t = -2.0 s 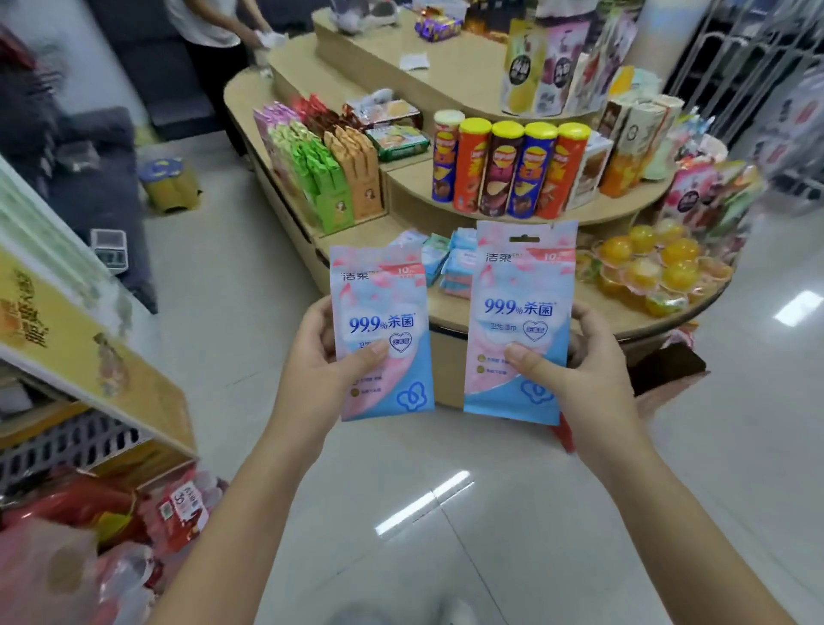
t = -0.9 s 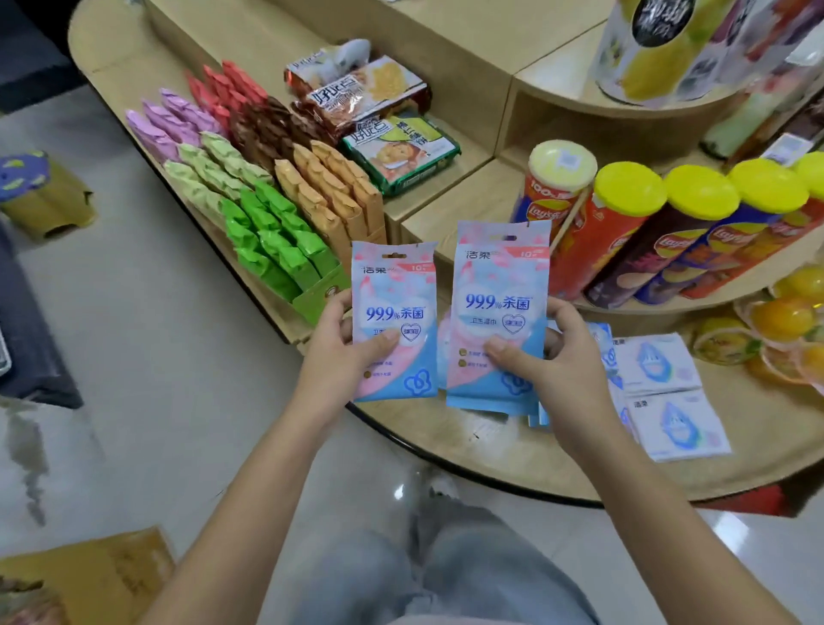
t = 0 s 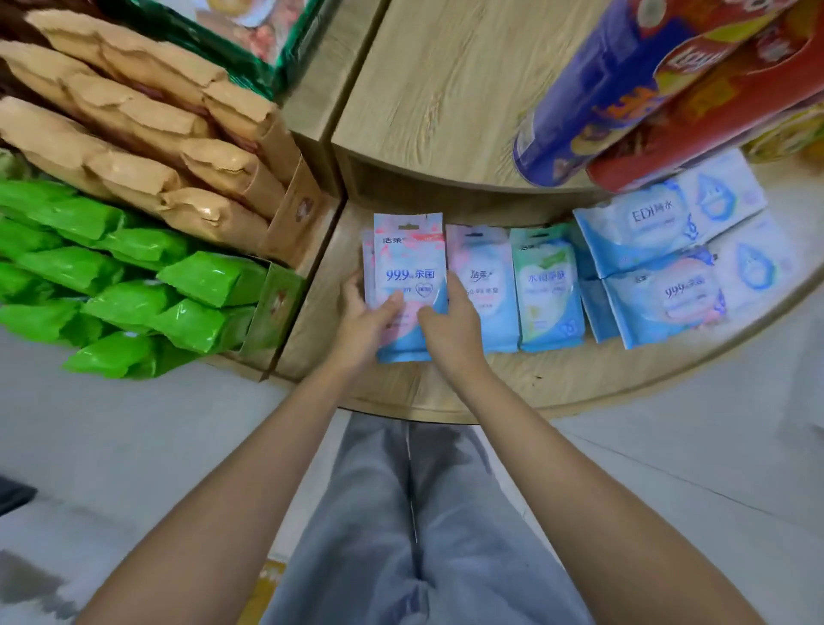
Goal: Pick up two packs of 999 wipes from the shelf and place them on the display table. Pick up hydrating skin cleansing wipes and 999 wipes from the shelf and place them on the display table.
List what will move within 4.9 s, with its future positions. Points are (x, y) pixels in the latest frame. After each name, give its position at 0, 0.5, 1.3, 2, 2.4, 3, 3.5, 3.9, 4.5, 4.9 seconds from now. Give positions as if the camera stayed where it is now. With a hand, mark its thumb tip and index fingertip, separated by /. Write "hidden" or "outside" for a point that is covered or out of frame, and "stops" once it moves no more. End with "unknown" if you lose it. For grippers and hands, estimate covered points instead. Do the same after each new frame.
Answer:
pink and blue 999 wipes pack: (369, 277) (399, 219) hidden hidden hidden hidden hidden hidden hidden hidden
pink and blue 999 wipes pack: (411, 283) (402, 282) (419, 286) (434, 295) (434, 295) hidden hidden hidden hidden hidden
left hand: (396, 301)/(372, 279) (417, 288)/(395, 270) (419, 295)/(410, 290) (498, 419)/(519, 403) (732, 620)/(748, 622) outside outside outside unknown
right hand: (423, 311)/(429, 273) (416, 300)/(432, 263) (477, 316)/(472, 297) (586, 433)/(575, 412) outside outside outside outside unknown

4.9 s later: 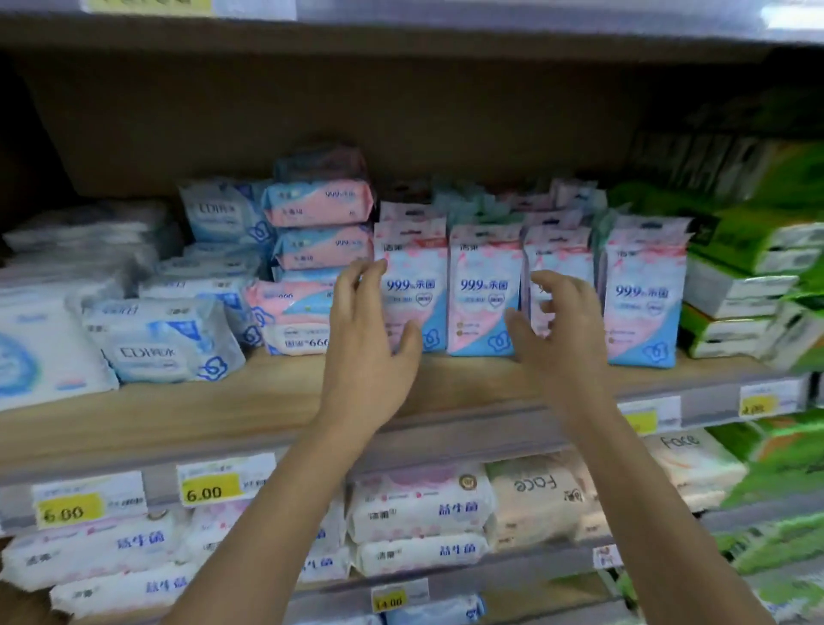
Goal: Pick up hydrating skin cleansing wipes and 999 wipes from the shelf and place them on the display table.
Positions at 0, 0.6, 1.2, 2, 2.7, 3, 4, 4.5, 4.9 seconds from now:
pink and blue 999 wipes pack: (485, 291) (485, 293) (541, 291) (567, 304) (561, 317) (551, 303) outside hidden hidden
green hydrating cleansing wipes pack: hidden hidden (483, 275) (503, 289) (481, 298) (438, 299) hidden hidden hidden
left hand: (407, 321)/(380, 263) (431, 301)/(384, 237) (457, 277)/(456, 244) (497, 242)/(492, 243) (472, 301)/(471, 283) (426, 301)/(427, 278) unknown
right hand: (510, 309)/(532, 272) (482, 298)/(512, 266) (543, 293)/(596, 267) (572, 302)/(605, 269) (562, 330)/(593, 286) (560, 313)/(566, 285) outside unknown

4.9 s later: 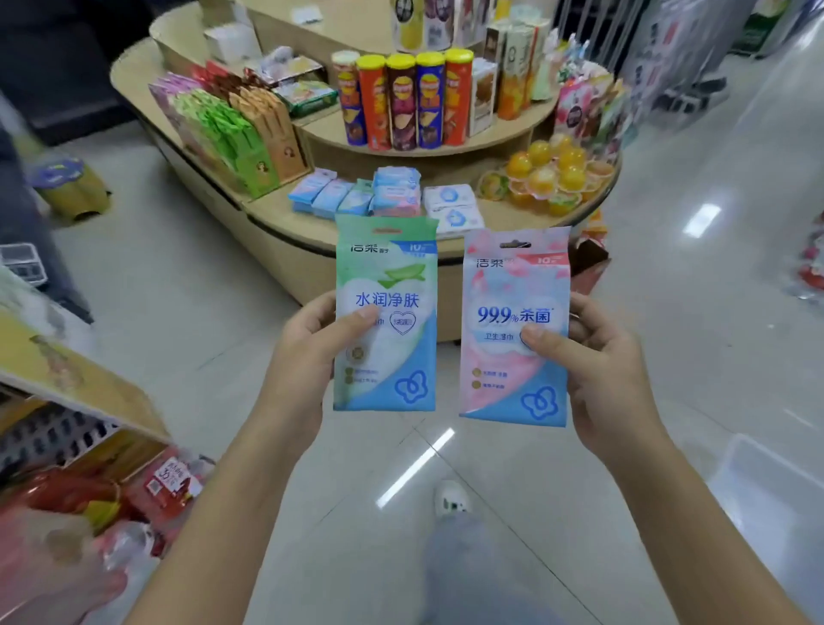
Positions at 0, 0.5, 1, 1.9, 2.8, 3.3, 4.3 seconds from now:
pink and blue 999 wipes pack: (515, 327) (378, 179) (324, 172) (309, 181) (308, 179) (308, 179) (306, 170)
green hydrating cleansing wipes pack: (385, 313) (304, 215) (254, 156) (264, 161) (322, 162) (355, 189) (358, 193)
left hand: (371, 306)/(380, 294) (295, 210)/(301, 205) (247, 147)/(251, 148) (260, 153)/(265, 162) (319, 159)/(323, 162) (348, 198)/(348, 191) (298, 188)/(297, 186)
right hand: (518, 326)/(521, 293) (377, 178)/(386, 169) (324, 168)/(334, 166) (309, 180)/(317, 181) (331, 162)/(332, 159) (351, 199)/(357, 194) (307, 189)/(314, 189)

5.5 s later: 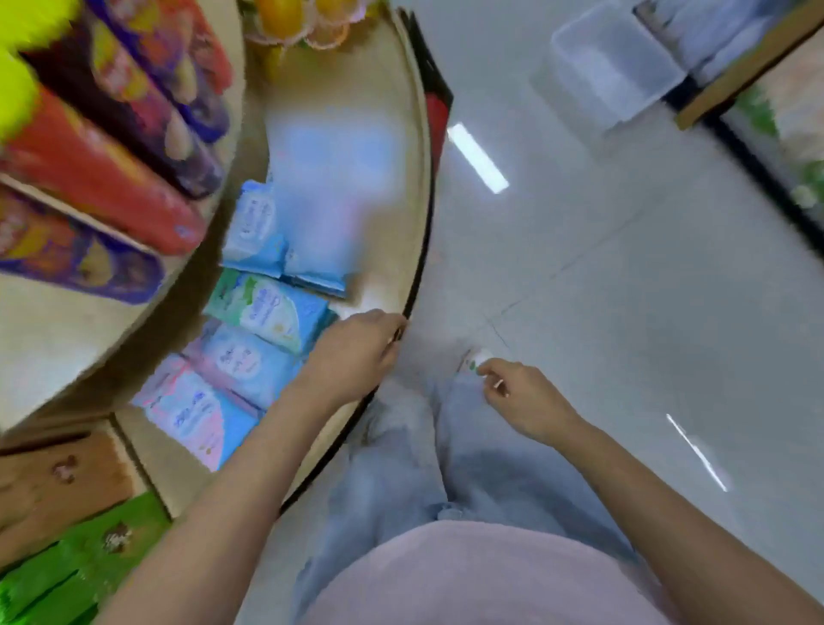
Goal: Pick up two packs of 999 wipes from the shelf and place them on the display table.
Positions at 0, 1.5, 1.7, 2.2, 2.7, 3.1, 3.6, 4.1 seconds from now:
left hand: (397, 337)/(404, 318) outside outside outside outside outside outside outside
right hand: (487, 384)/(474, 372) outside outside outside outside outside outside outside

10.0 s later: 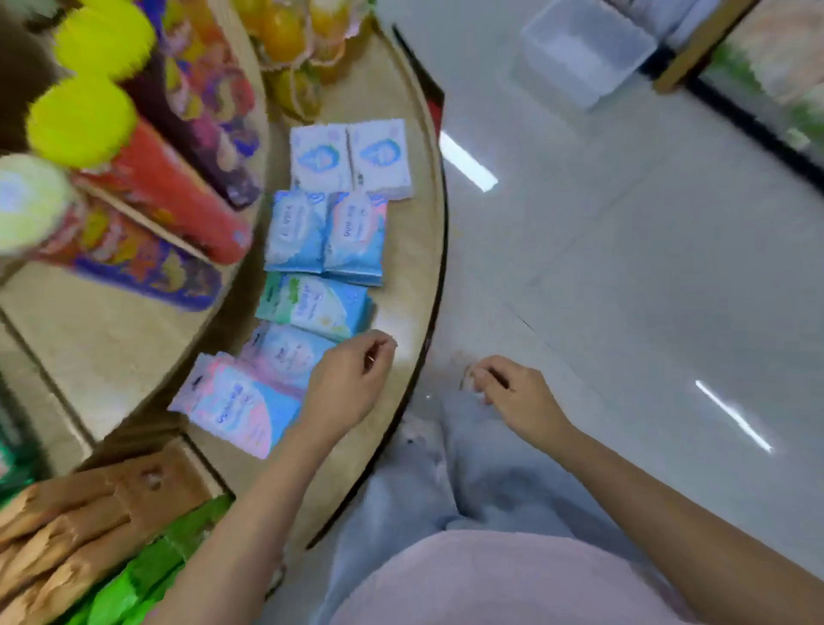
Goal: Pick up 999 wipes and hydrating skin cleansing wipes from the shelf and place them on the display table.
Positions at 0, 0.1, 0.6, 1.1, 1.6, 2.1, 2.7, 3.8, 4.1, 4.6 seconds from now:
left hand: (392, 345)/(394, 352) (465, 326)/(465, 330) outside outside outside outside outside outside outside outside
right hand: (478, 371)/(473, 384) (547, 378)/(538, 388) outside outside outside outside outside outside outside outside

